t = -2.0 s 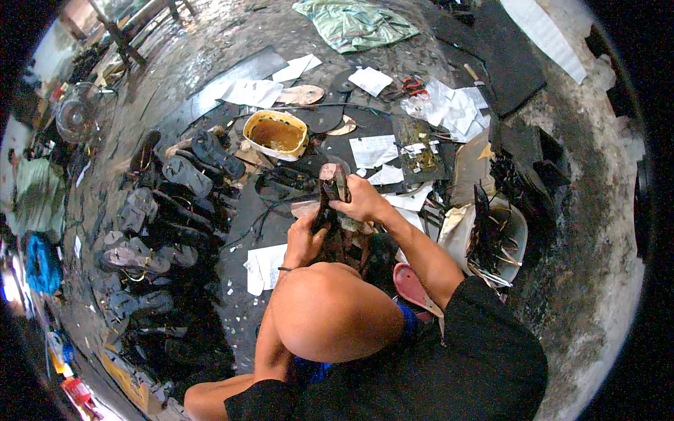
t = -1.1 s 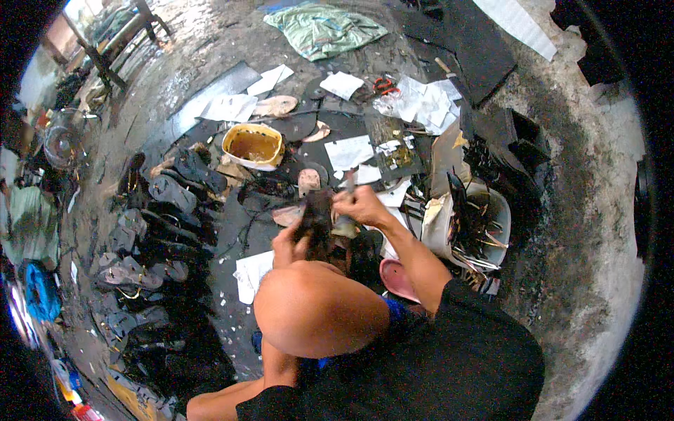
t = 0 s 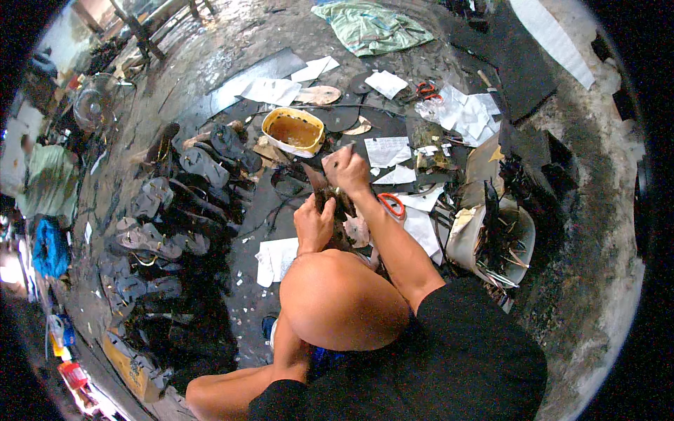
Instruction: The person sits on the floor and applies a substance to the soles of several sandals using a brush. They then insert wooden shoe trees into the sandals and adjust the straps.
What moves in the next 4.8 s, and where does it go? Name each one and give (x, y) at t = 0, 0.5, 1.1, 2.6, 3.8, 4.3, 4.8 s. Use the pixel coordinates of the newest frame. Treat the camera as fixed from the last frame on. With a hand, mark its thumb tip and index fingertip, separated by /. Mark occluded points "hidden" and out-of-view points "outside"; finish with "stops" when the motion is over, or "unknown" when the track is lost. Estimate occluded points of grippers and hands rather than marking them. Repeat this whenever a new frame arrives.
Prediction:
bundle of brown leather pieces: (331, 208) (296, 178) (309, 131) (299, 135) stops
brown leather strip: (315, 177) (414, 97) hidden hidden hidden hidden hidden
left hand: (332, 199)/(321, 198) (277, 178)/(277, 173) (304, 148)/(288, 128) (271, 202)/(266, 194) outside/(134, 415) (179, 401)/(185, 393) (101, 191)/(110, 198)
right hand: (340, 148)/(346, 161) (435, 116)/(420, 124) (356, 153)/(365, 128) (334, 135)/(330, 127) (502, 212)/(494, 196) (582, 192)/(571, 181) (470, 51)/(466, 58)

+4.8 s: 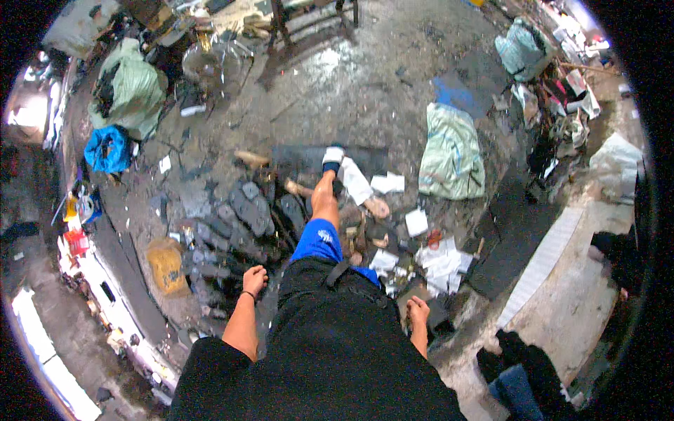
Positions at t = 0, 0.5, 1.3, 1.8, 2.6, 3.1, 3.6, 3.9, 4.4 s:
light wooden shoe last: hidden hidden (263, 24) (263, 24) (286, 18) stops
light wooden shoe last: hidden hidden hidden (259, 25) (259, 25) (256, 26) (274, 19) (255, 21) (249, 23)
left hand: (264, 270)/(264, 267) (266, 91)/(264, 92) (242, 92)/(242, 97) (230, 76)/(232, 80) (247, 60)/(252, 69) (241, 60)/(246, 71) (238, 70)/(245, 79) (241, 71)/(247, 79) (248, 71)/(252, 80)
right hand: (409, 301)/(412, 296) (411, 169)/(409, 171) (269, 7)/(271, 9) (261, 22)/(264, 23) (290, 18)/(292, 14) (266, 34)/(267, 29) (281, 26)/(285, 23) (263, 29)/(264, 25) (257, 31)/(259, 26)

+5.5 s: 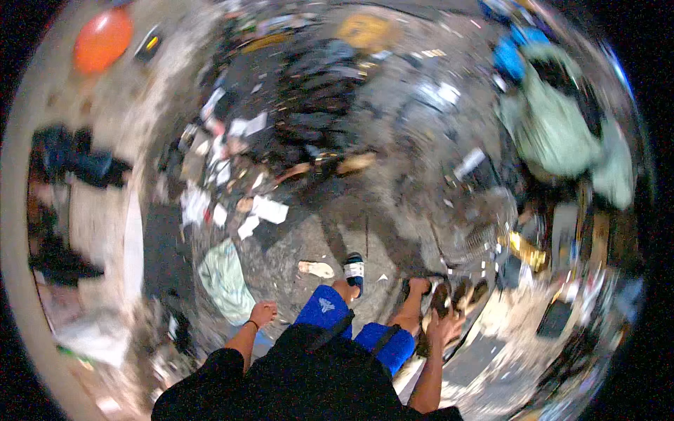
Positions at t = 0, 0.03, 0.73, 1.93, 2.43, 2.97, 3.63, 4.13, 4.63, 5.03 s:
light wooden shoe last: (439, 305) (435, 305) (430, 277) (272, 158) (227, 124) (213, 119) hidden hidden hidden hidden
light wooden shoe last: (461, 301) (461, 299) (457, 271) (291, 144) (245, 131) (227, 139) hidden hidden hidden hidden
left hand: (280, 311)/(283, 311) (276, 318)/(280, 317) (296, 330)/(301, 325) (244, 278)/(250, 279) (211, 219)/(215, 221) (221, 179)/(226, 178) (254, 143)/(262, 144) (335, 158)/(345, 158) (403, 160)/(400, 156) (412, 209)/(419, 210)
right hand: (437, 312)/(455, 306) (433, 314)/(452, 307) (426, 286)/(441, 288) (275, 155)/(282, 148) (222, 136)/(225, 131) (285, 198)/(288, 197) (290, 304)/(289, 306) (293, 291)/(293, 296) (269, 249)/(270, 252) (274, 229)/(275, 233)

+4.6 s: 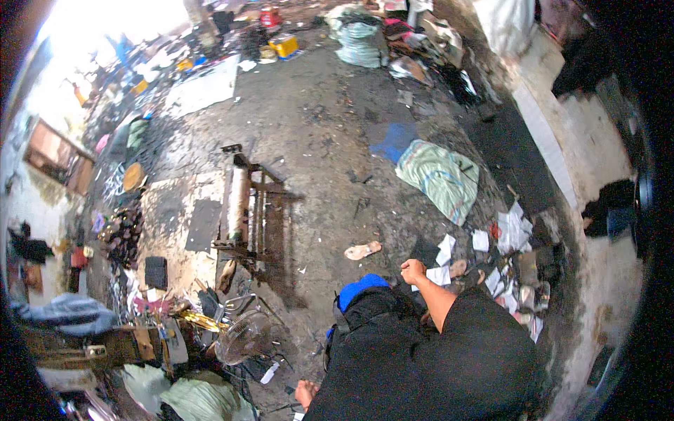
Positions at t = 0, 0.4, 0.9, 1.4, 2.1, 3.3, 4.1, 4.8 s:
light wooden shoe last: hidden hidden (225, 240) (225, 240) (225, 240) (225, 276) (193, 268) (192, 277)
light wooden shoe last: (225, 276) (225, 276) (225, 276) (225, 276) (225, 276) (232, 287) (206, 271) (206, 275)
left hand: (303, 380)/(306, 382) (274, 359)/(272, 357) (353, 396)/(354, 396) (313, 367)/(315, 368) (271, 359)/(277, 359) (274, 313)/(278, 314) (278, 329)/(284, 330) (333, 285)/(337, 286)
right hand: (402, 271)/(401, 268) (403, 292)/(403, 288) (325, 240)/(326, 240) (259, 262)/(259, 260) (227, 274)/(229, 272) (230, 290)/(228, 285) (204, 271)/(201, 269) (205, 276)/(199, 272)

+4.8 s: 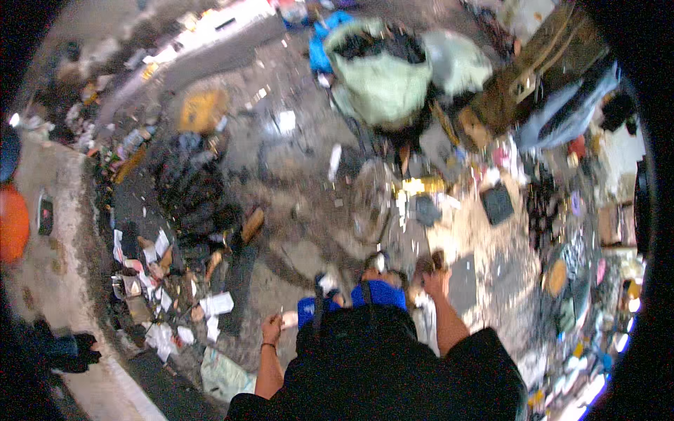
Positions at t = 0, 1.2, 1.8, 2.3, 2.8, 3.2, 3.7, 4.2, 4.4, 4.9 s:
light wooden shoe last: (439, 263) (409, 255) (409, 255) hidden hidden hidden hidden hidden hidden hidden
light wooden shoe last: (422, 274) (406, 256) (406, 256) hidden hidden hidden hidden hidden hidden hidden
brown wooden shoe last: hidden hidden hidden hidden (298, 3) (298, 3) (298, 3) (302, 5) (285, 2) (222, 22)
brown wooden shoe last: hidden hidden hidden hidden (305, 6) (305, 6) (305, 6) (316, 16) (311, 12) (303, 0)
left hand: (278, 318)/(277, 315) (343, 224)/(340, 226) (216, 189)/(218, 194) (207, 141)/(208, 141) (218, 96)/(220, 103) (209, 34)/(208, 37) (270, 6)/(270, 8) (298, 12)/(298, 12) (285, 7)/(284, 8) (229, 27)/(228, 31)
right hand: (423, 273)/(433, 271) (373, 273)/(379, 273) (336, 261)/(337, 264) (334, 162)/(333, 166) (293, 40)/(295, 43) (291, 46)/(290, 48) (299, 8)/(303, 10) (309, 23)/(312, 25) (307, 17)/(311, 20) (298, 3)/(300, 7)

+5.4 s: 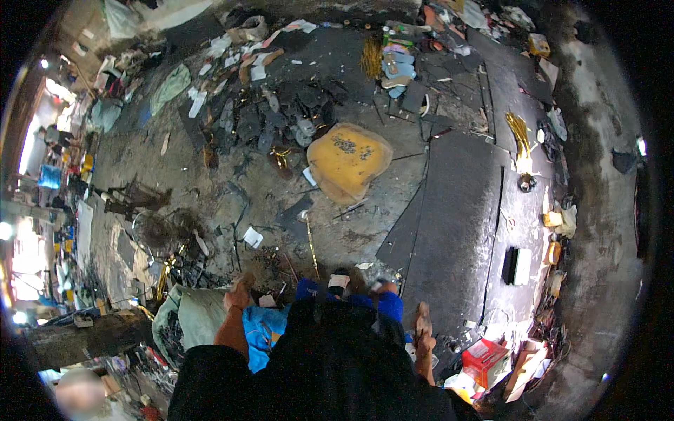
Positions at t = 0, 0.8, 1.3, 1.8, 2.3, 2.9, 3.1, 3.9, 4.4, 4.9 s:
brown wooden shoe last: (242, 288) (270, 182) (292, 121) (324, 107) (345, 84) (328, 73) (329, 67) (315, 32) (277, 32) (258, 66)
brown wooden shoe last: (423, 324) (403, 187) (424, 150) (464, 133) (442, 62) (415, 46) (385, 32) (285, 4) (243, 25) (250, 70)
left hand: (248, 294)/(238, 292) (277, 235)/(269, 241) (289, 129)/(280, 136) (326, 115)/(315, 121) (346, 88)/(340, 97) (331, 77)/(327, 86) (334, 69)/(332, 78) (323, 34)/(326, 40) (288, 31)/(294, 37) (269, 68)/(267, 70)
right hand: (428, 329)/(420, 335) (403, 199)/(408, 201) (424, 156)/(428, 162) (447, 127)/(454, 135) (441, 65)/(450, 72) (410, 46)/(418, 50) (398, 34)/(406, 37) (293, 3)/(299, 1) (246, 24)/(246, 24) (249, 66)/(249, 68)

